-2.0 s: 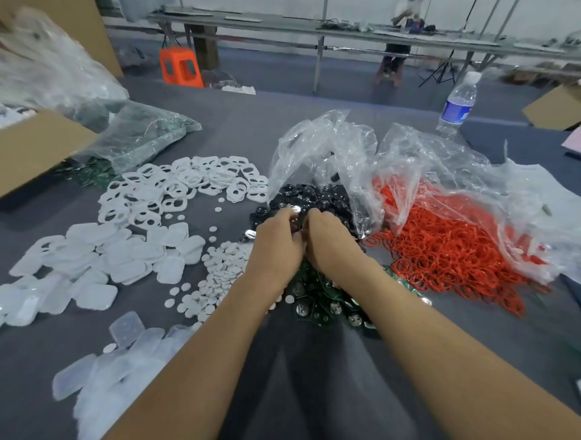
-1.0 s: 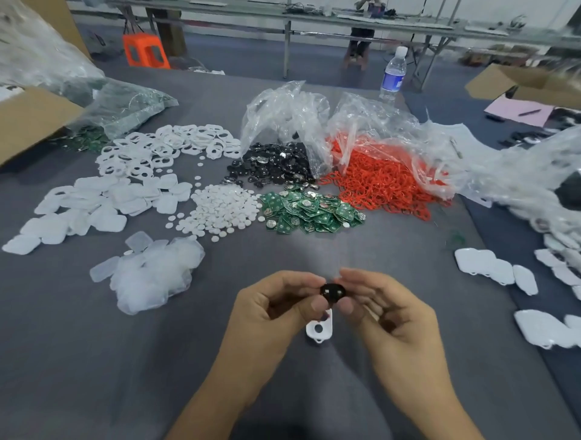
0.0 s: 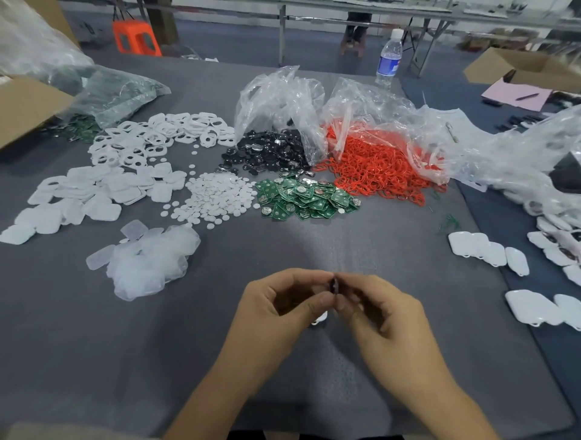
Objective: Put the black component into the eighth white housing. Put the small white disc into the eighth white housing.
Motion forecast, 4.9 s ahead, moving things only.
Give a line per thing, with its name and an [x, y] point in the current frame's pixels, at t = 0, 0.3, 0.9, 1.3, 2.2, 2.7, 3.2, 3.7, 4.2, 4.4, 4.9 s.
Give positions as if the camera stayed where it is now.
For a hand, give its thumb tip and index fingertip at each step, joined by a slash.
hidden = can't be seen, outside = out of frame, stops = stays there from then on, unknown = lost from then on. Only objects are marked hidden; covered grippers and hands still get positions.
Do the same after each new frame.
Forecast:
white plastic housing: [320, 318] [320, 318] [320, 318] [313, 308] [311, 308] stops
black oval component: [335, 286] [339, 291] [349, 282] [313, 297] [309, 301] hidden hidden hidden [307, 302] stops
small white disc: hidden hidden hidden hidden hidden hidden hidden [241, 236] [305, 276] [326, 288] hidden
left hand: [329, 300]/[331, 280] [339, 303]/[335, 280] [322, 303]/[312, 265] [329, 329]/[311, 285] [333, 332]/[311, 292] [242, 259]/[239, 236] [202, 232]/[198, 220] [242, 241]/[236, 226] [304, 283]/[298, 265] [316, 312]/[304, 265] [326, 329]/[298, 257]
right hand: [335, 299]/[325, 280] [338, 304]/[331, 280] [351, 293]/[345, 276] [319, 299]/[307, 289] [312, 302]/[314, 299] [257, 245]/[247, 240] [212, 222]/[209, 227] [250, 235]/[244, 231] [310, 288]/[306, 281] [328, 290]/[328, 290] [313, 314]/[314, 313]

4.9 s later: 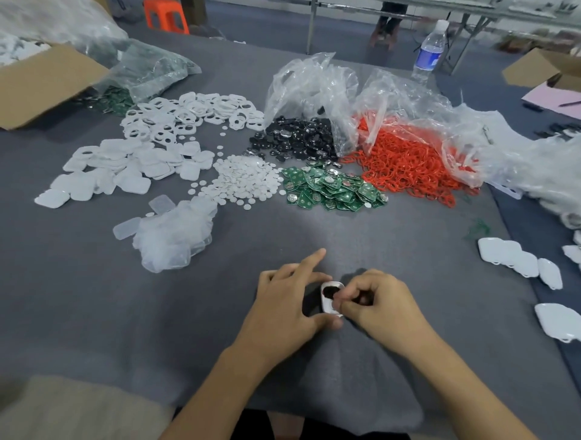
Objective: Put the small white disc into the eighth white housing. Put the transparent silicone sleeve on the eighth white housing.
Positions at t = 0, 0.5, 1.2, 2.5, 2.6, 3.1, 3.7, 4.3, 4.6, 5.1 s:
transparent silicone sleeve: hidden hidden hidden [178, 249] [196, 251] [309, 274] [345, 298] [332, 297] stops
left hand: [348, 321]/[325, 246] [343, 322]/[329, 256] [343, 323]/[328, 257] [170, 248]/[166, 243] [183, 247]/[171, 235] [295, 270]/[289, 242] [343, 337]/[328, 257] [341, 317]/[318, 251] [340, 319]/[320, 254] [341, 319]/[329, 290]
right hand: [334, 304]/[336, 303] [329, 306]/[339, 302] [338, 312]/[337, 309] [189, 249]/[184, 248] [206, 246]/[201, 242] [324, 282]/[321, 274] [362, 293]/[358, 299] [338, 291]/[339, 294] [341, 290]/[339, 297] [342, 297]/[340, 294]

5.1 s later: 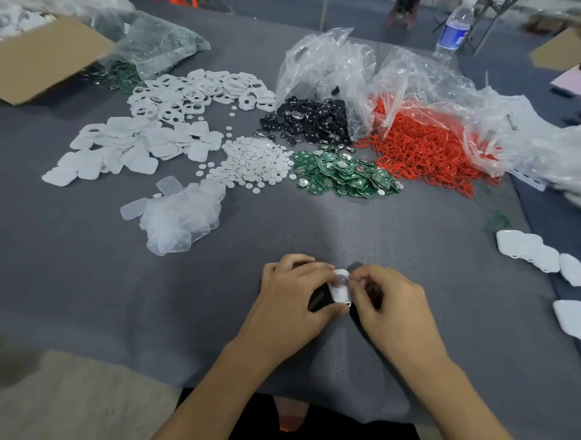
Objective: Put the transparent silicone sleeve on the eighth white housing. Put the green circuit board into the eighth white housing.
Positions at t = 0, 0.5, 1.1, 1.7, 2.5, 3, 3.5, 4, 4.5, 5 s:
green circuit board: hidden hidden hidden hidden hidden hidden hidden [353, 234] [360, 279] [366, 249]
left hand: [351, 308]/[339, 278] [352, 308]/[339, 286] [353, 308]/[337, 289] [351, 306]/[339, 286] [347, 277]/[338, 246] [316, 181]/[314, 169] [321, 180]/[325, 168] [340, 238]/[342, 215] [344, 267]/[347, 257] [354, 240]/[357, 230]
right hand: [352, 286]/[350, 283] [356, 298]/[348, 285] [356, 299]/[349, 280] [358, 300]/[349, 277] [370, 260]/[366, 243] [325, 183]/[330, 178] [325, 192]/[329, 184] [348, 249]/[358, 220] [347, 303]/[362, 252] [364, 266]/[362, 231]

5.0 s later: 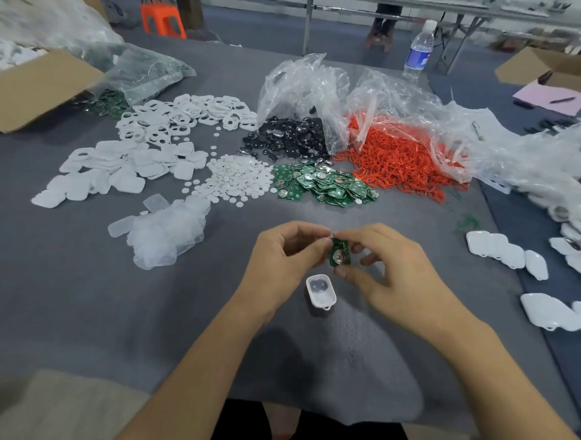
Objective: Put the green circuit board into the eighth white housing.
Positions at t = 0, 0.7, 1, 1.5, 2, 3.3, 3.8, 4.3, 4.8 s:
green circuit board: [339, 252] [323, 290] stops
left hand: [328, 244]/[330, 236] [328, 308]/[310, 247] [323, 307]/[309, 249] [323, 308]/[308, 252] [322, 308]/[310, 254] [322, 308]/[311, 259] [324, 310]/[313, 259] [321, 297]/[312, 254] [154, 205]/[154, 194]
right hand: [337, 269]/[334, 236] [326, 310]/[319, 280] [323, 312]/[316, 282] [322, 301]/[319, 292] [321, 301]/[318, 293] [323, 299]/[318, 291] [325, 299]/[319, 292] [324, 287]/[319, 276] [161, 201]/[147, 203]

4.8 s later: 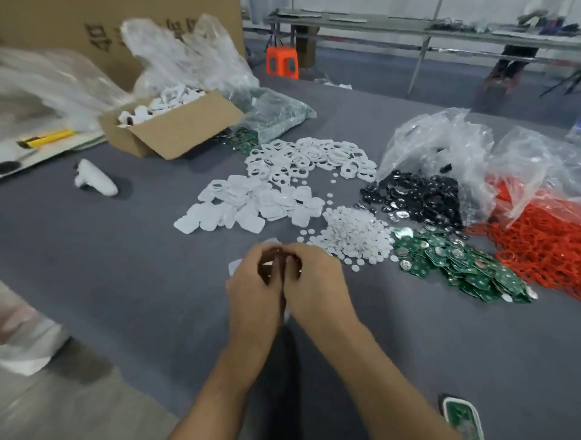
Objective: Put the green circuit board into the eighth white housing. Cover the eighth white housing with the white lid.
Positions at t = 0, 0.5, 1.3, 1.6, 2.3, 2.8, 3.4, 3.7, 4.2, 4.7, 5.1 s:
white plastic housing: [462, 420] [462, 420] [462, 420] [462, 420] [462, 420] [458, 422] [453, 423] [449, 423] [448, 419] [445, 414] [472, 414]
white plastic lid: hidden [253, 219] [432, 338] [491, 377] [509, 411] [510, 429] [472, 421] [468, 425] [464, 421] [462, 420] [487, 418]
left hand: [279, 257]/[282, 247] [245, 218]/[248, 214] [421, 345]/[423, 326] [499, 400]/[483, 376] outside/[502, 430] outside/[510, 428] outside/[442, 334] outside/[447, 344] [453, 430]/[449, 353] [447, 431]/[457, 374] [476, 418]/[479, 396]
right hand: [289, 257]/[273, 254] [263, 224]/[260, 223] [446, 345]/[439, 312] [501, 379]/[515, 370] [507, 427]/[509, 378] outside/[492, 394] outside/[458, 398] outside/[453, 400] outside/[449, 407] [465, 438]/[452, 405] [495, 429]/[500, 400]

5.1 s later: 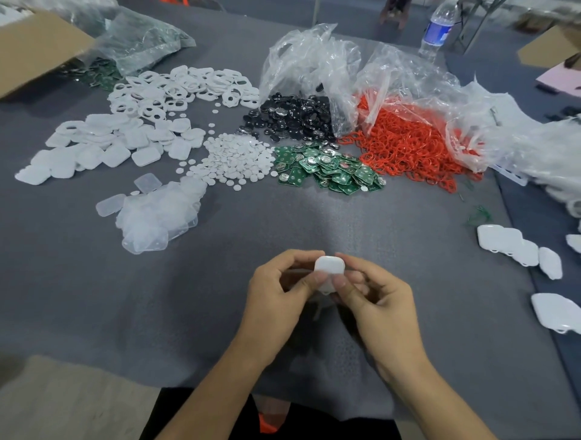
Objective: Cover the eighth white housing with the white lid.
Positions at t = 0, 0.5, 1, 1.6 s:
white plastic housing: [329, 277] [324, 284] [327, 287] [462, 294]
white plastic lid: [330, 271] [324, 279] [329, 283] [470, 290]
left hand: [324, 275]/[325, 257] [321, 279]/[322, 268] [327, 272]/[327, 266] [461, 305]/[468, 286]
right hand: [335, 276]/[336, 254] [332, 273]/[327, 266] [334, 273]/[332, 263] [479, 297]/[486, 283]

